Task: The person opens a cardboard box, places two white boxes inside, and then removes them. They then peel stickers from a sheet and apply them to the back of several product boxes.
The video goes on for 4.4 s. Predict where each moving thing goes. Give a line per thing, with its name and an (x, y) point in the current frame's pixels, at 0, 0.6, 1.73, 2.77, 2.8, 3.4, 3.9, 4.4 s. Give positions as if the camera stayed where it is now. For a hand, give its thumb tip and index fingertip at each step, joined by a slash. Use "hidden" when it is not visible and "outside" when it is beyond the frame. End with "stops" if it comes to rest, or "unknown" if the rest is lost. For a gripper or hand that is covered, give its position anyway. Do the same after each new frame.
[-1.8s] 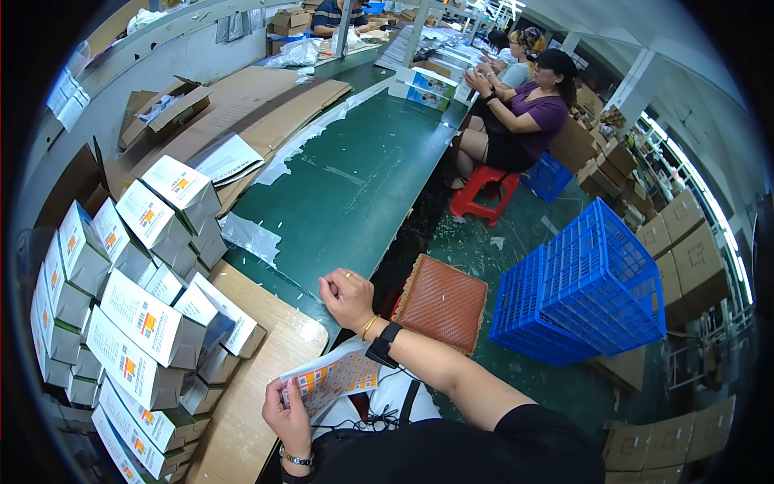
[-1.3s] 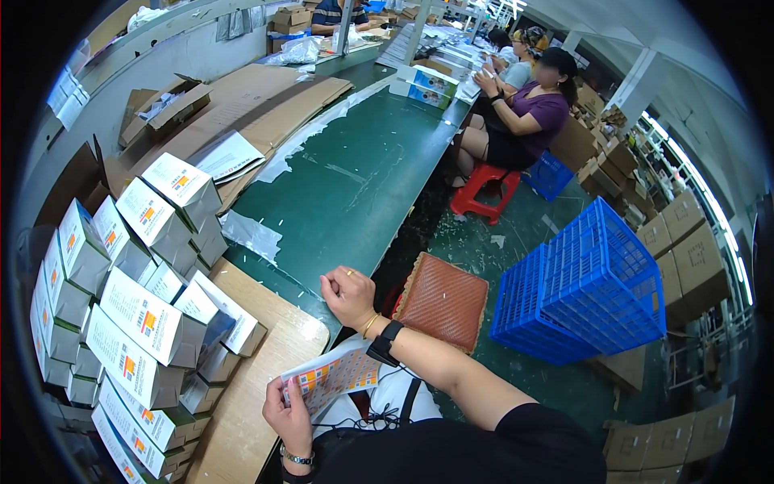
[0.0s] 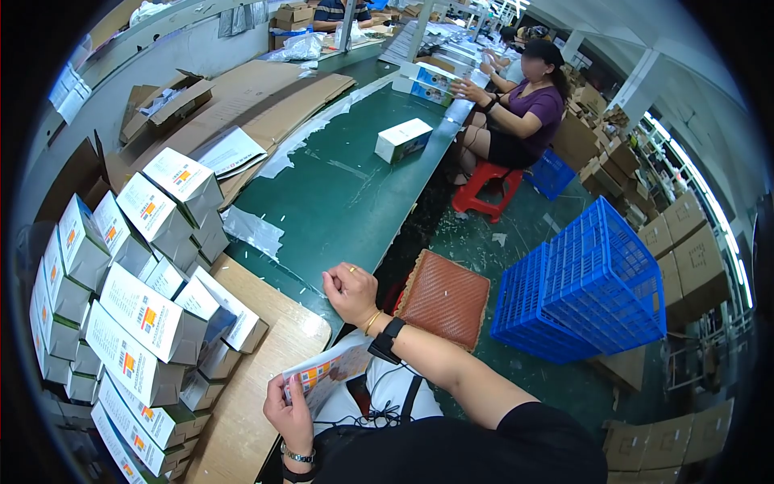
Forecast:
sheet of orange QR stickers: (328, 369) (329, 369) hidden (332, 374) (335, 371) (334, 374) (343, 368) (354, 366)
white product box: (404, 140) (404, 140) (404, 140) (404, 140) (404, 140) (401, 142) (371, 184) (350, 270)
right hand: (327, 273)/(333, 282) (327, 272)/(333, 280) (326, 273)/(334, 282) (330, 270)/(334, 270) (332, 266)/(335, 263) (377, 149)/(388, 124) (365, 215)/(354, 195) (361, 312)/(349, 289)

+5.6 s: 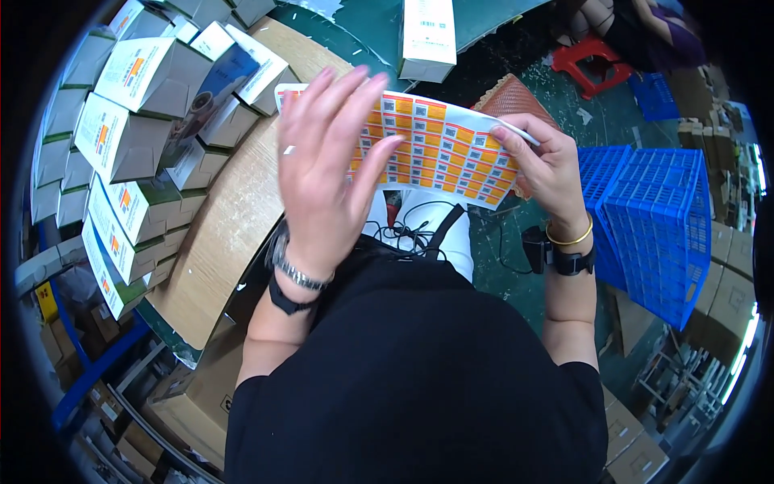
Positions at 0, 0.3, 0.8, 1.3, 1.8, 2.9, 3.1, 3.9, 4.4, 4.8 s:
sheet of orange QR stickers: (411, 145) (407, 150) (415, 133) (411, 128) (419, 114) (423, 112) (407, 121) (328, 171) (306, 194) (359, 181)
white product box: (427, 36) (427, 36) (427, 36) (427, 36) (425, 26) (427, 26) (428, 30) (428, 26) (306, 28) (282, 42)
orange QR sticker: hidden hidden (436, 102) (439, 90) (430, 40) (428, 45) (428, 46) (435, 39) (317, 27) (284, 47)
left hand: (387, 132)/(373, 83) (406, 120)/(407, 106) (418, 97)/(414, 92) (419, 93)/(408, 90) (430, 95)/(415, 93) (429, 97)/(415, 96) unknown
right hand: (496, 136)/(487, 128) (496, 127)/(490, 113) (455, 105)/(453, 89) (461, 94)/(458, 84) (439, 35)/(441, 35) (434, 39)/(435, 36) (434, 40)/(435, 36) (416, 57)/(453, 16) (327, 45)/(345, 1) (363, 40)/(369, 30)

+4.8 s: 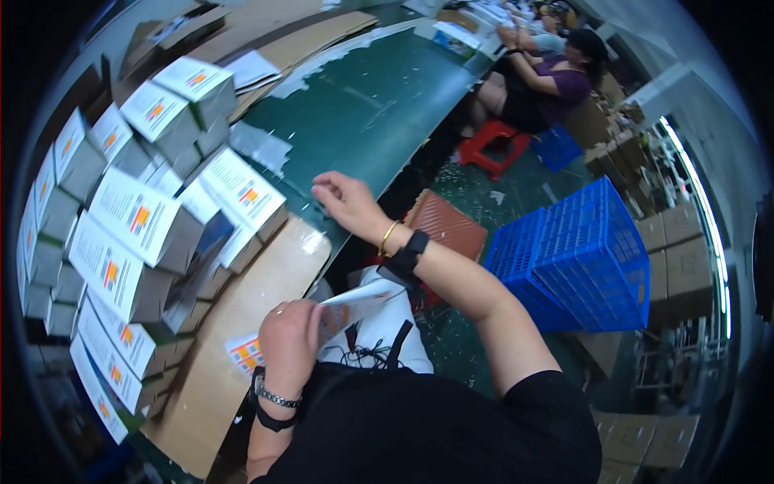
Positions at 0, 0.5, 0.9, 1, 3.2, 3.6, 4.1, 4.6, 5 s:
sheet of orange QR stickers: (329, 318) (319, 305) stops
white product box: hidden hidden hidden hidden (488, 56) (488, 56) (488, 56) (382, 100) (362, 118)
left hand: (320, 308)/(314, 311) (301, 296)/(296, 302) (301, 296)/(295, 301) (301, 297)/(296, 301) (301, 296)/(296, 301) (301, 295)/(296, 300) (299, 293)/(293, 298) (297, 302)/(293, 308) (297, 300)/(293, 307)
right hand: (313, 191)/(315, 180) (323, 192)/(329, 195) (324, 192)/(332, 198) (324, 191)/(332, 197) (326, 191)/(333, 198) (328, 191)/(335, 198) (325, 192)/(332, 197) (342, 96)/(363, 78) (342, 147)/(342, 118)

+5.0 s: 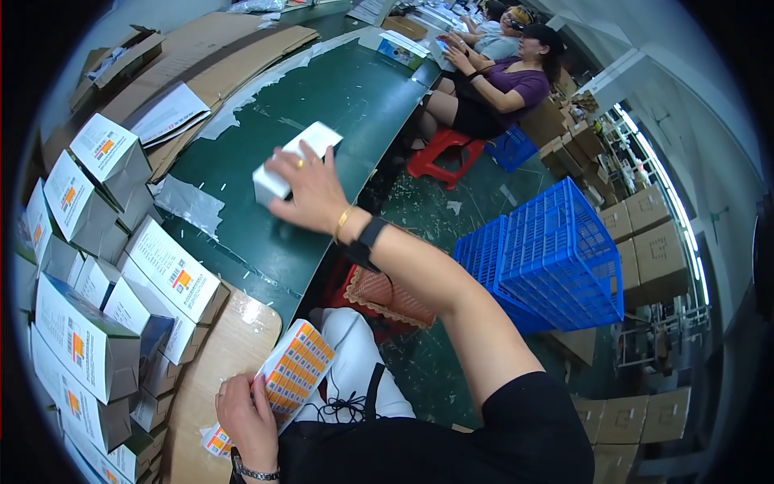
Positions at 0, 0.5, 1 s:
sheet of orange QR stickers: (284, 379) (301, 387) (316, 412)
white product box: (296, 162) (301, 237) (297, 252)
left hand: (258, 378)/(255, 384) (280, 381)/(275, 386) (310, 390)/(303, 386)
right hand: (280, 195)/(277, 159) (327, 278)/(293, 273) (331, 380)/(316, 373)

